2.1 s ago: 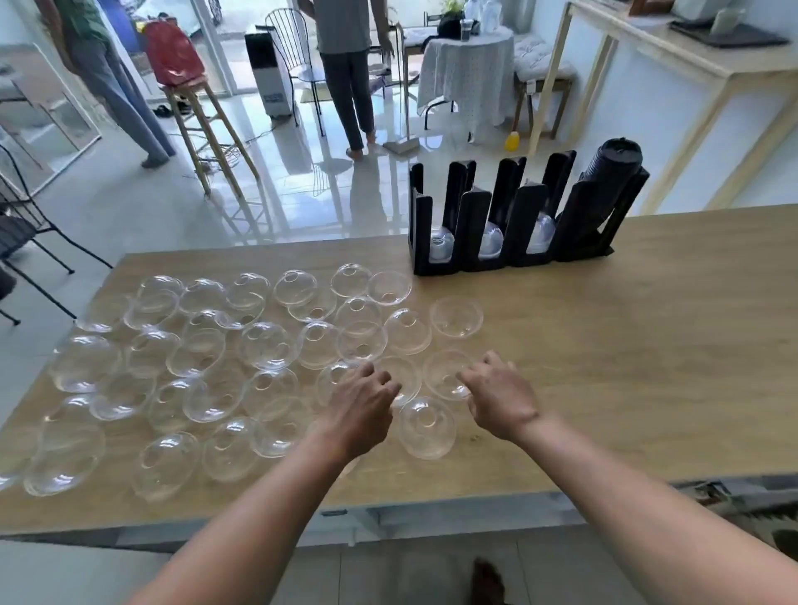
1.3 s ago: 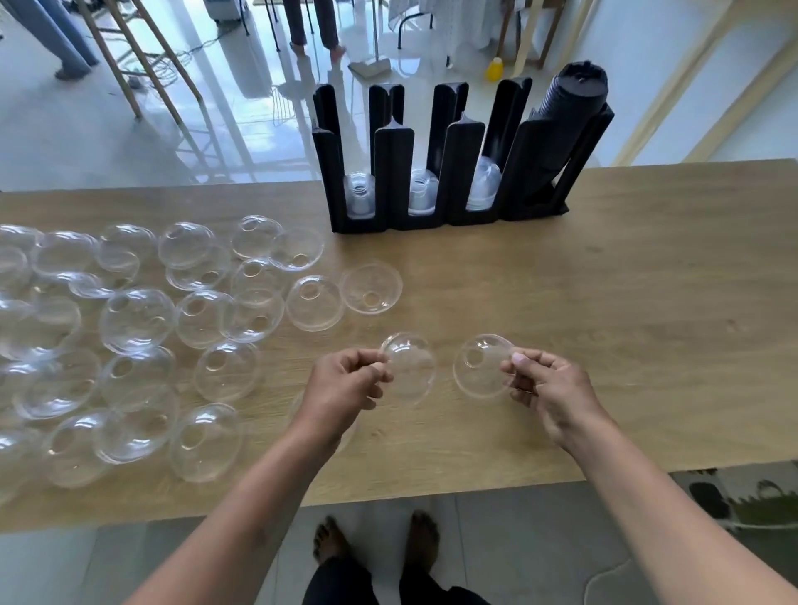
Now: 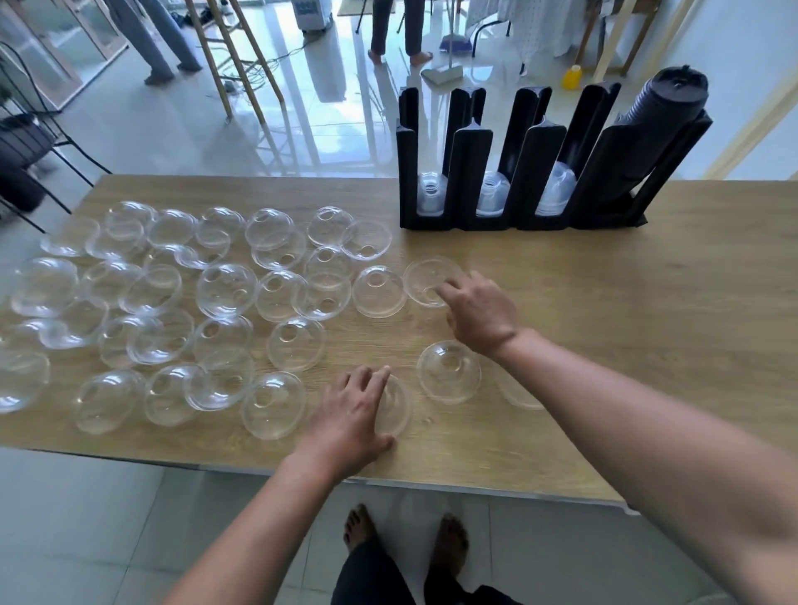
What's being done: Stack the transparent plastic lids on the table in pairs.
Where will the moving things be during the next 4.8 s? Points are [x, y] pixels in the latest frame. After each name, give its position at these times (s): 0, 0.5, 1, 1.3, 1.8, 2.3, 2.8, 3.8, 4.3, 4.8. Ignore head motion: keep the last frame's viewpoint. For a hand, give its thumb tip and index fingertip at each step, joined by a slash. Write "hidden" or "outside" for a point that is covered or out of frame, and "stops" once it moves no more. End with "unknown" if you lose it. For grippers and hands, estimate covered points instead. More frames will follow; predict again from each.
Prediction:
clear dome lid: [384, 405] [451, 367] [444, 374] [434, 372] [417, 373] [417, 373] [417, 373] hidden hidden hidden
clear dome lid: [431, 282] [505, 292] [534, 374] [527, 382] [497, 370] [497, 370] [497, 370] hidden hidden hidden
clear dome lid: [295, 344] [295, 344] [295, 344] [295, 344] [295, 344] [300, 343] [348, 354] [421, 372] [411, 379] [411, 379]
clear dome lid: [379, 291] [379, 291] [379, 291] [379, 291] [379, 291] [373, 294] [444, 301] [496, 365] [484, 360] [484, 360]
clear dome lid: [273, 404] [273, 404] [273, 404] [273, 404] [273, 404] [273, 404] [273, 404] [273, 404] [282, 403] [308, 408]
left hand: [398, 433]/[386, 358] [467, 398]/[443, 329] [464, 404]/[444, 343] [454, 401]/[430, 335] [420, 371]/[391, 321] [313, 352]/[282, 330] [367, 374]/[333, 335] [437, 399]/[408, 338] [299, 408]/[281, 373] [311, 438]/[301, 386]
right hand: [455, 305]/[442, 293] [535, 302]/[531, 296] [570, 366]/[566, 373] [561, 358]/[564, 357] [482, 355]/[505, 320] [360, 305]/[360, 269] [433, 321]/[439, 278] [483, 393]/[504, 338] [422, 371]/[433, 319] [338, 317]/[331, 313]

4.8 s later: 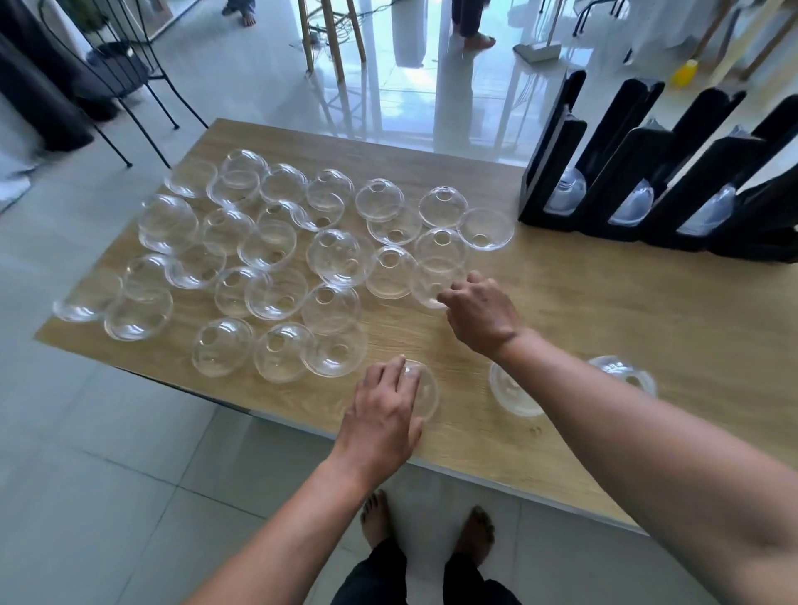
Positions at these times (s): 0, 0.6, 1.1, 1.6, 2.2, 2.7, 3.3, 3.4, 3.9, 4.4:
clear dome lid: [409, 390] [421, 387] [523, 377] [524, 381] [503, 362] [503, 362] [503, 362] [503, 362] hidden hidden
clear dome lid: [436, 284] [493, 309] [513, 291] [655, 363] [599, 379] [599, 379] [599, 379] [599, 379] [599, 379] hidden
clear dome lid: [440, 250] [440, 250] [440, 250] [440, 250] [440, 250] [447, 248] [486, 279] [488, 282] [517, 332] [507, 354]
clear dome lid: [485, 228] [485, 228] [485, 228] [485, 228] [485, 228] [495, 239] [557, 295] [562, 291] [576, 280] [627, 362]
left hand: [419, 423]/[414, 369] [438, 418]/[421, 344] [520, 411]/[501, 331] [555, 415]/[531, 344] [502, 318]/[473, 283] [457, 262]/[449, 229] [495, 298]/[486, 253] [500, 304]/[492, 253] [530, 361]/[522, 291] [525, 384]/[508, 316]
right hand: [457, 306]/[446, 300] [514, 287]/[521, 296] [502, 305]/[536, 276] [643, 395]/[682, 345] [585, 342]/[606, 296] [500, 252]/[489, 251] [598, 285]/[597, 294] [579, 280]/[593, 275] [561, 301]/[584, 270] [601, 395]/[619, 341]

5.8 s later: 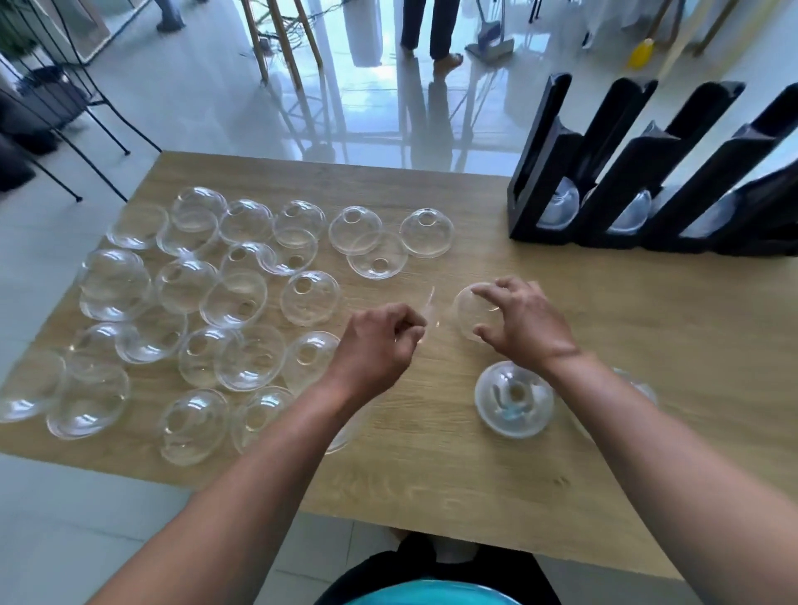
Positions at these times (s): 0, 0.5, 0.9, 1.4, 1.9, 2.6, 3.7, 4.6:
clear dome lid: [480, 312] [529, 314] [602, 308] [623, 396] [565, 375] [540, 365] [540, 365] hidden
clear dome lid: [426, 314] [449, 329] [457, 322] [524, 396] [485, 373] [462, 374] [462, 374] hidden
clear dome lid: [377, 254] [377, 254] [377, 254] [377, 254] [377, 254] [383, 256] [433, 309] [464, 370]
clear dome lid: [426, 232] [426, 232] [426, 232] [426, 232] [426, 232] [426, 232] [531, 289] [561, 340]
left hand: [419, 327]/[423, 326] [431, 328]/[417, 287] [474, 348]/[457, 285] [547, 434]/[530, 352] [516, 402]/[480, 337] [382, 294]/[381, 264] [455, 323]/[428, 266] [502, 393]/[458, 339]
right hand: [478, 330]/[478, 288] [518, 343]/[534, 283] [581, 336]/[619, 271] [613, 428]/[648, 354] [563, 413]/[580, 337] [443, 258]/[440, 216] [524, 312]/[537, 256] [559, 375]/[575, 302]

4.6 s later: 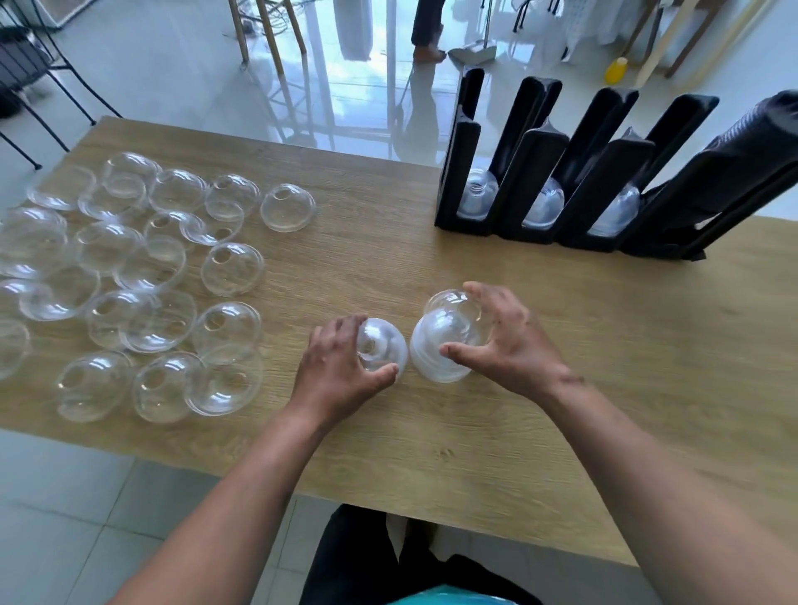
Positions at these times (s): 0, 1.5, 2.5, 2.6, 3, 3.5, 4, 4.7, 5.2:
clear dome lid: [454, 318] [437, 336] [437, 336] [437, 336] [437, 336] hidden hidden hidden hidden
clear dome lid: [224, 380] [260, 396] [292, 353] [291, 347] [375, 342] [385, 341] [374, 343] [366, 340] [366, 340]
clear dome lid: [227, 332] [227, 332] [358, 276] [365, 275] [459, 262] [451, 341] [451, 342] [442, 340] [442, 340]
clear dome lid: [168, 387] [168, 387] [168, 387] [168, 387] [168, 387] [168, 387] [168, 387] [192, 391] [193, 393]
clear dome lid: [158, 321] [158, 321] [158, 321] [158, 321] [158, 321] [158, 321] [158, 321] [158, 321] [213, 331]
left hand: [396, 366]/[363, 314] [256, 416]/[260, 399] [312, 380]/[276, 319] [312, 367]/[271, 315] [394, 373]/[356, 309] [406, 371]/[376, 301] [399, 364]/[358, 298] [192, 426]/[168, 391] [201, 425]/[158, 358]
right hand: [444, 349]/[469, 283] [238, 334]/[213, 306] [355, 301]/[349, 252] [364, 298]/[365, 252] [447, 292]/[465, 239] [444, 360]/[455, 297] [439, 364]/[452, 296] [196, 328]/[180, 310] [227, 324]/[235, 340]

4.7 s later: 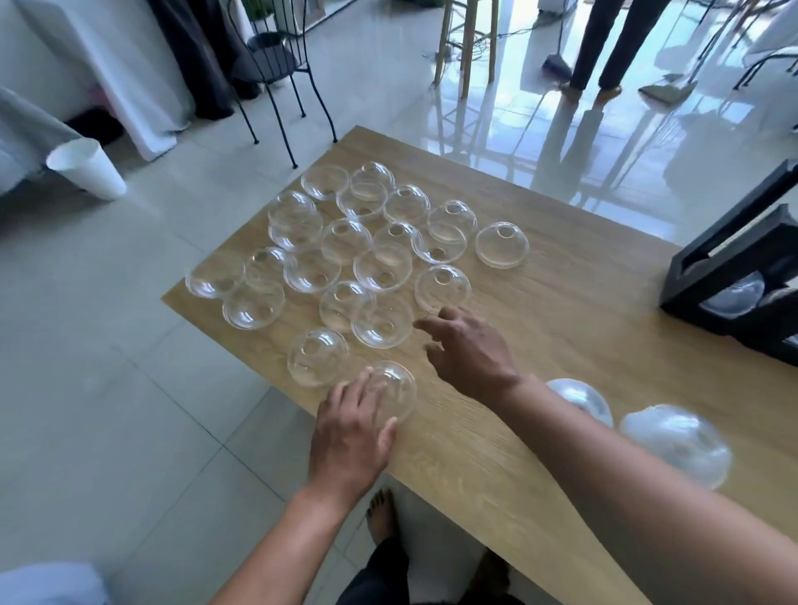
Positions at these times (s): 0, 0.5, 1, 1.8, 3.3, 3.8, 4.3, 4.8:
clear dome lid: [388, 390] [388, 392] [402, 383] [579, 418] [572, 403] [572, 403] hidden hidden
clear dome lid: [382, 319] [432, 348] [461, 354] [730, 411] hidden hidden [684, 435] hidden
clear dome lid: [443, 288] [443, 288] [443, 288] [443, 288] [454, 326] [465, 334] [572, 423] [575, 421]
clear dome lid: [501, 244] [501, 244] [501, 244] [501, 244] [497, 243] [554, 302] [737, 390] [666, 443]
left hand: [394, 428]/[383, 389] [397, 428]/[380, 355] [411, 415]/[403, 348] [595, 458]/[597, 379] [455, 347]/[463, 310] [471, 356]/[475, 298] [590, 460]/[606, 382] [598, 473]/[597, 366]
right hand: [427, 343]/[415, 321] [452, 349]/[453, 365] [441, 376]/[467, 333] [695, 430]/[748, 382] [488, 257]/[502, 209] [536, 312]/[558, 272] [702, 399]/[766, 362] [643, 455]/[704, 407]

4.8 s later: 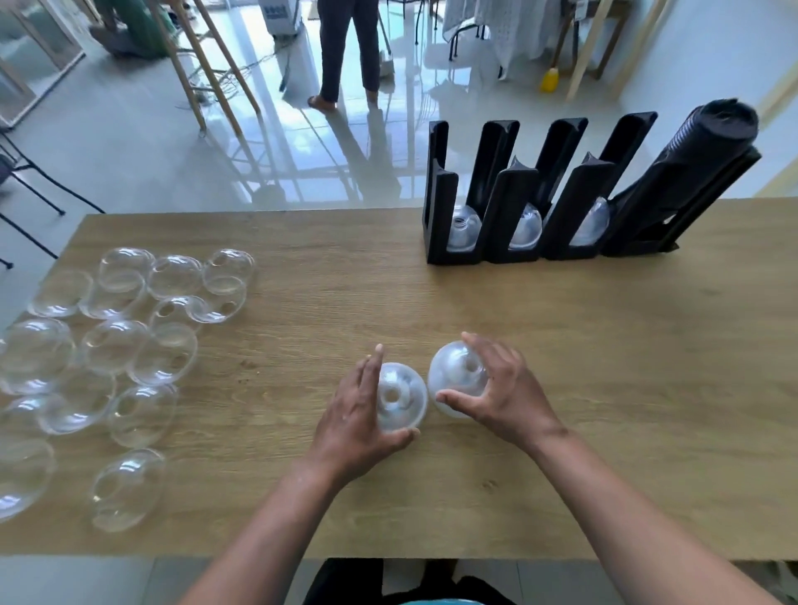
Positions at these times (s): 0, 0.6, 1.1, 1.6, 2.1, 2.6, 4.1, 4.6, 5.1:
clear dome lid: [127, 489] [129, 483] [141, 497] [179, 478] [180, 483] [384, 398] [324, 373] stops
clear dome lid: [162, 354] [162, 354] [176, 363] [275, 398] [257, 387] [494, 351] [466, 368] stops
clear dome lid: [142, 413] [142, 413] [142, 413] [142, 413] [142, 413] [142, 413] [183, 408] [216, 390] [252, 381]
clear dome lid: [216, 299] [216, 299] [216, 299] [216, 299] [216, 299] [216, 299] [216, 307] [275, 330] [298, 305]
left hand: [417, 434]/[379, 345] [146, 492]/[101, 458] [155, 531]/[121, 469] [189, 516]/[178, 443] [203, 513]/[183, 442] [405, 431]/[386, 358] [184, 434]/[160, 388] [222, 417]/[192, 360] [269, 407]/[242, 346]
right hand: [438, 398]/[466, 332] [238, 414]/[237, 378] [185, 394]/[185, 391] [290, 403]/[302, 409] [226, 418]/[253, 352] [454, 372]/[508, 319] [217, 326]/[223, 329] [280, 312]/[310, 306] [280, 322]/[309, 278]

